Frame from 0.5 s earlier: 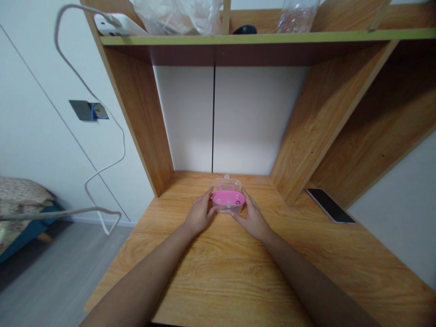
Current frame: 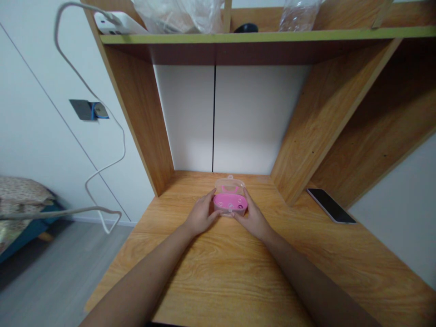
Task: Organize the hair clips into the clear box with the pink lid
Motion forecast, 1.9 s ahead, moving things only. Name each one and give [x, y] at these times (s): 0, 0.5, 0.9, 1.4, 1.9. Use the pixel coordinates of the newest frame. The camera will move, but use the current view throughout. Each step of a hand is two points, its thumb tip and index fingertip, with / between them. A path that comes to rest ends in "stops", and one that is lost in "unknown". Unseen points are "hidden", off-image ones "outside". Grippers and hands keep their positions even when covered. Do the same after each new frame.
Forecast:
right hand: [233, 212]/[244, 187] [232, 213]/[252, 184] [233, 212]/[252, 182] [235, 213]/[234, 194] [235, 212]/[234, 199]

